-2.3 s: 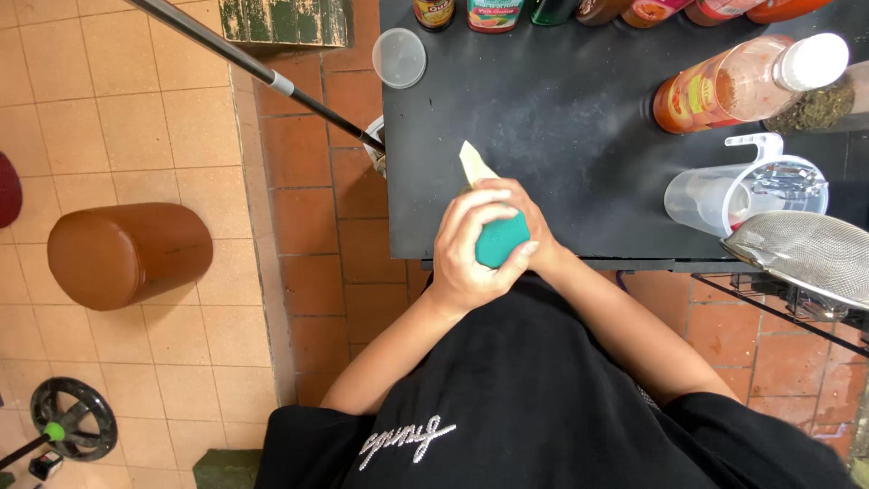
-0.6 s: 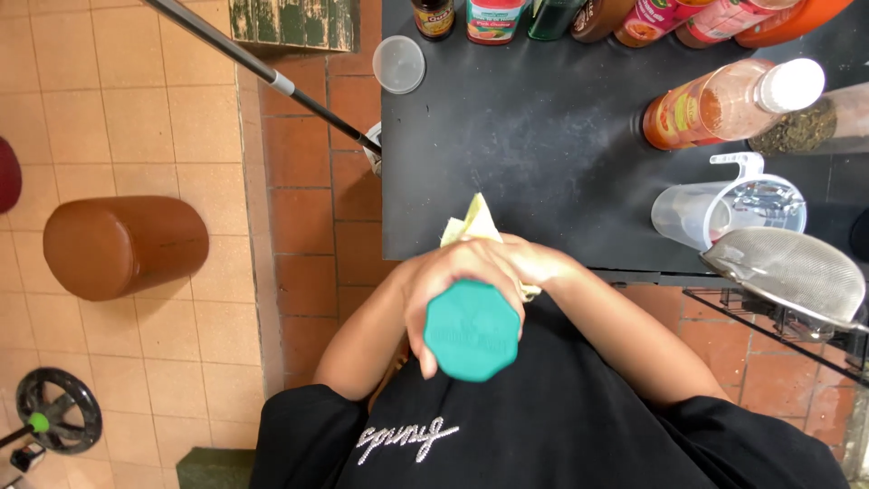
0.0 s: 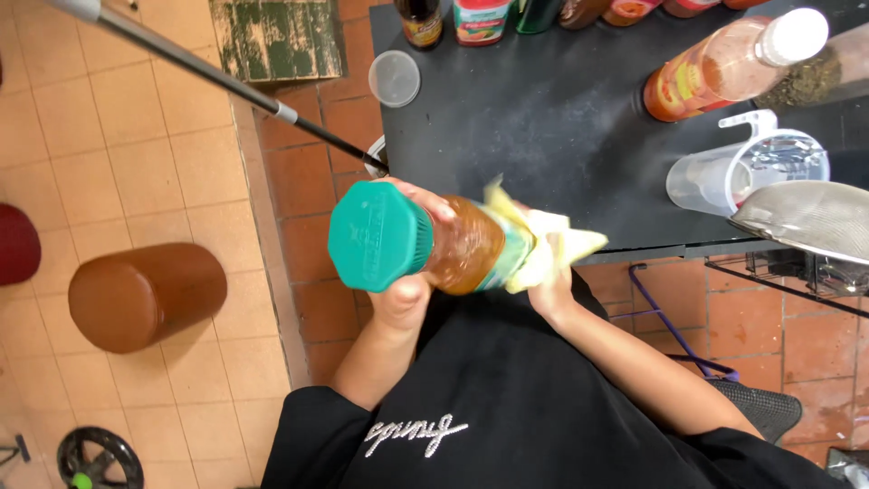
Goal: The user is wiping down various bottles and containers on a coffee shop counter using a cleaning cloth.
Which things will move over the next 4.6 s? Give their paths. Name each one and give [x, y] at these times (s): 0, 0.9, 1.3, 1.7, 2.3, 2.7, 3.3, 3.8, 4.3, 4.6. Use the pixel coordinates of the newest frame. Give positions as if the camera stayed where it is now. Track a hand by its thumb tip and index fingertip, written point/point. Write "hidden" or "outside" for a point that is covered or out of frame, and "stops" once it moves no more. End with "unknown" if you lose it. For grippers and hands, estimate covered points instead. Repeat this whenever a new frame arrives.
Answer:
teal-capped bottle of amber syrup: [455, 244] [609, 255] outside outside outside outside outside stops
yellow cleaning cloth: [543, 242] [773, 207] [768, 308] outside outside outside outside outside [679, 242] [584, 232]
white-capped peach syrup bottle: [720, 71] [720, 71] [720, 71] [720, 71] [720, 71] [720, 71] [720, 71] [709, 78] [553, 195] [515, 213]
left hand: [426, 292]/[406, 189] outside/[658, 374] outside unknown
right hand: [546, 238]/[525, 206] [807, 209]/[740, 178] [812, 313]/[734, 283] outside outside outside outside outside [688, 283]/[687, 219] [574, 266]/[576, 196]

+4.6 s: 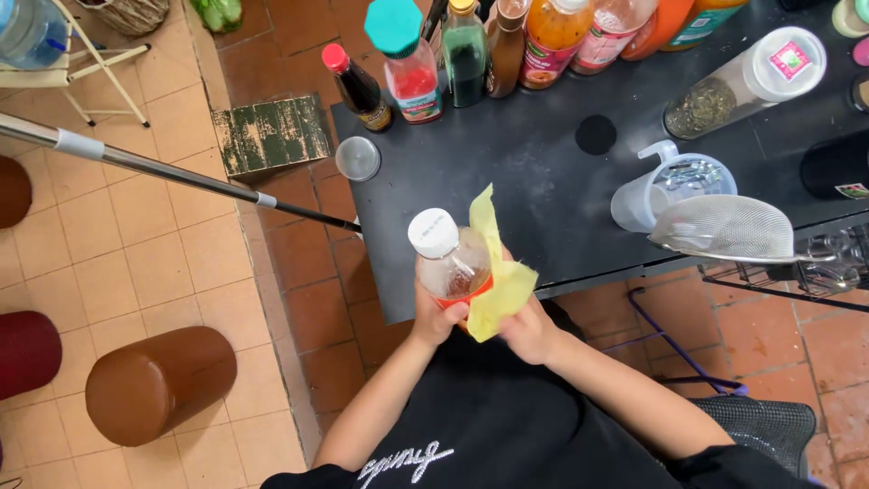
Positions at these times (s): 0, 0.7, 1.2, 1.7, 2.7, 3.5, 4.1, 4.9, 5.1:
yellow cleaning cloth: [498, 278] [563, 341] [552, 306] [529, 246] [508, 271] [518, 257] [535, 273] [685, 238] [707, 374]
white-capped peach syrup bottle: [454, 266] [519, 296] [500, 269] [510, 248] [519, 240] [508, 254] [525, 244] [564, 261] [567, 314]
left hand: [470, 311]/[451, 240] [527, 320]/[506, 225] [526, 255]/[521, 222] [531, 253]/[520, 229] [530, 264]/[504, 224] [536, 278]/[504, 229] [535, 273]/[498, 221] [534, 319]/[489, 243] [503, 280]/[548, 264]
right hand: [492, 311]/[489, 247] [537, 346]/[514, 261] [539, 330]/[506, 237] [504, 271]/[501, 213] [510, 270]/[502, 236] [520, 243]/[500, 217] [519, 278]/[522, 216] [643, 297]/[632, 206] [656, 404]/[657, 338]

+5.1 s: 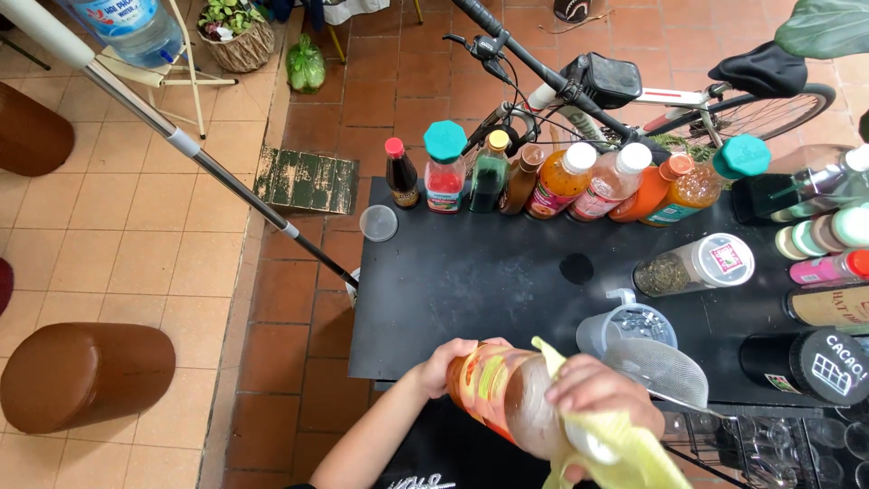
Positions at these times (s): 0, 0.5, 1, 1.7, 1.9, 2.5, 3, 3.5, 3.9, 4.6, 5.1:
yellow cleaning cloth: [614, 441] [606, 352] [563, 292] [574, 311] [590, 306] [542, 309] [548, 315] [510, 335] [532, 349] [544, 345] [490, 348]
white-capped peach syrup bottle: [513, 394] [510, 334] [470, 333] [459, 340] [466, 330] [489, 290] [497, 325] [500, 292] [484, 369] [445, 292] [469, 323]
left hand: [470, 339]/[509, 345] [464, 372]/[447, 311] [405, 344]/[428, 314] [398, 361]/[403, 306] [400, 346]/[411, 300] [450, 339]/[426, 286] [434, 309]/[475, 313] [456, 339]/[442, 290] [408, 349]/[463, 292] [375, 283]/[356, 261] [498, 330]/[489, 305]
right hand: [570, 468]/[581, 398] [618, 340]/[608, 297] [547, 337]/[549, 300] [582, 312]/[561, 295] [549, 315]/[552, 291] [509, 303]/[508, 272] [523, 304]/[496, 283] [496, 345]/[487, 286] [515, 327]/[484, 308] [519, 365]/[510, 342] [456, 366]/[481, 269]

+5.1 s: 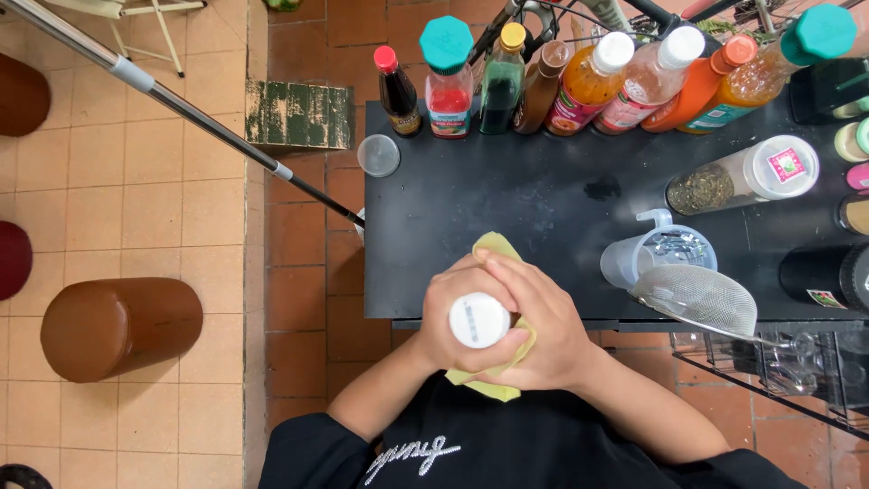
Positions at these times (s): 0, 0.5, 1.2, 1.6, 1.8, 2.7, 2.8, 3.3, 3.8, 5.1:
yellow cleaning cloth: [508, 346] [557, 334] [501, 273] [517, 326] [523, 346] [501, 316] [520, 297] [556, 277] [549, 284] [516, 342]
white-capped peach syrup bottle: [482, 321] [488, 358] [458, 277] [477, 304] [461, 321] [465, 280] [454, 298] [472, 276] [462, 290] [433, 299]
left hand: [517, 327]/[504, 301] [456, 396]/[458, 378] [476, 284]/[455, 267] [493, 318]/[474, 297] [482, 342]/[475, 324] [453, 301]/[464, 256] [420, 315]/[442, 270] [444, 321]/[442, 267] [443, 331]/[427, 271] [363, 325]/[353, 259]
right hand: [471, 363]/[492, 257] [551, 351]/[489, 336] [468, 312]/[495, 235] [485, 344]/[480, 245] [506, 368]/[468, 281] [478, 318]/[475, 238] [490, 312]/[476, 260] [545, 250]/[517, 242] [558, 253]/[523, 249] [494, 275]/[471, 264]

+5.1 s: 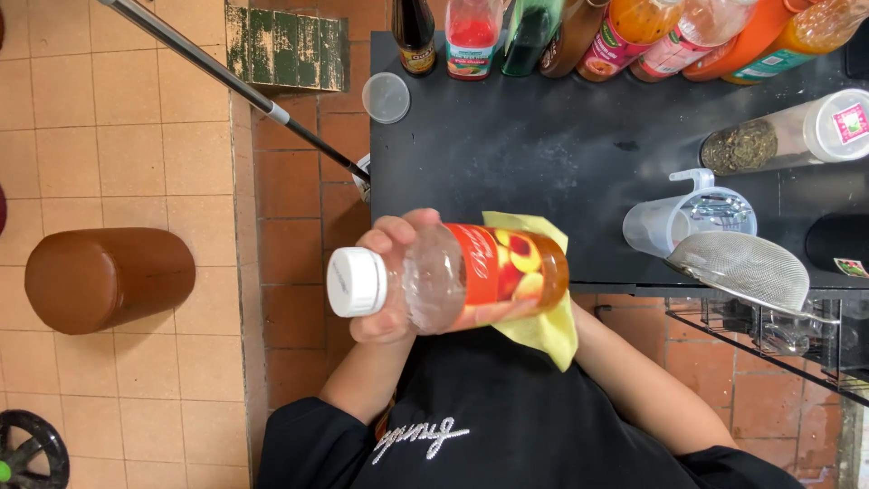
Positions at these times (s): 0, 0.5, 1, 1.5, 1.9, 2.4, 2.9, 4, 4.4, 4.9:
yellow cleaning cloth: [543, 319] [492, 278] [454, 252] [444, 236] [473, 237] [478, 239] [492, 225] [534, 204] [563, 241] [586, 244]
white-capped peach syrup bottle: [462, 278] [451, 254] [445, 251] [437, 241] [459, 226] [460, 223] [465, 225] [476, 223] [511, 222] [485, 231]
left hand: [392, 315]/[380, 242] [462, 272]/[463, 219] [474, 243]/[460, 212] [467, 237]/[447, 193] [471, 258]/[444, 191] [468, 244]/[439, 198] [470, 243]/[443, 197] [469, 285]/[472, 219] [502, 290]/[499, 208] [471, 279]/[487, 214]
right hand: [523, 247]/[497, 234] [515, 259]/[484, 222] [456, 242]/[447, 207] [422, 248]/[431, 201] [448, 247]/[460, 191] [437, 252]/[470, 184] [444, 255]/[465, 192] [516, 220]/[501, 193] [535, 236]/[522, 207] [589, 301]/[552, 262]

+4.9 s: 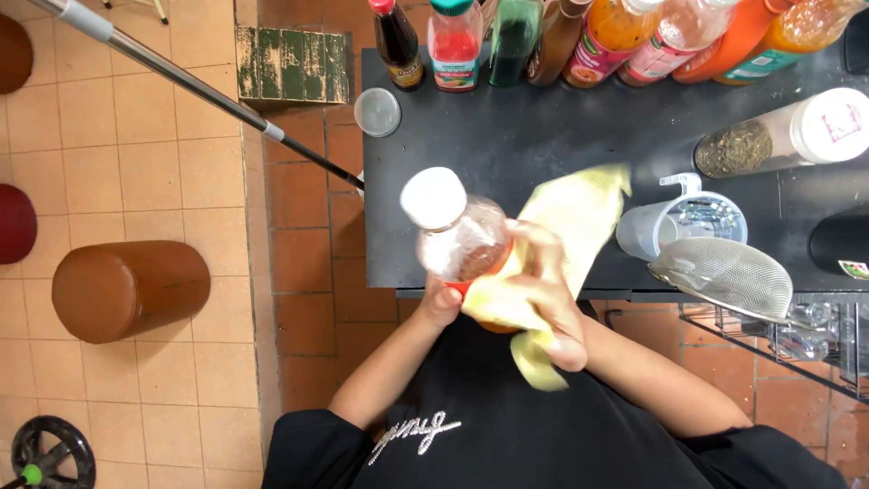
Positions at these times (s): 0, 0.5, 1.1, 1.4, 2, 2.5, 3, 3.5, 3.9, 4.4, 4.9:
yellow cleaning cloth: [554, 258] [532, 305] [585, 417] [552, 368] [512, 382] [528, 286] [485, 285] [503, 296] [585, 364] [557, 297] [518, 275]
white-capped peach syrup bottle: [464, 247] [450, 272] [497, 350] [484, 277] [447, 302] [409, 256] [441, 268] [471, 279] [494, 308] [486, 259] [495, 271]
left hand: [456, 294]/[474, 229] [449, 321]/[448, 210] [417, 367]/[532, 253] [446, 322]/[494, 211] [394, 298]/[462, 237] [320, 274]/[327, 222] [452, 287]/[443, 245] [486, 309]/[492, 271] [457, 310]/[486, 274] [428, 291]/[421, 235] [520, 295]/[520, 257]
right hand: [557, 314]/[523, 276] [490, 324]/[501, 230] [570, 372]/[499, 348] [538, 351]/[493, 274] [487, 356]/[443, 290] [472, 276]/[485, 233] [435, 302]/[462, 232] [483, 333]/[478, 232] [567, 332]/[490, 298] [558, 301]/[543, 259] [476, 306]/[516, 226]

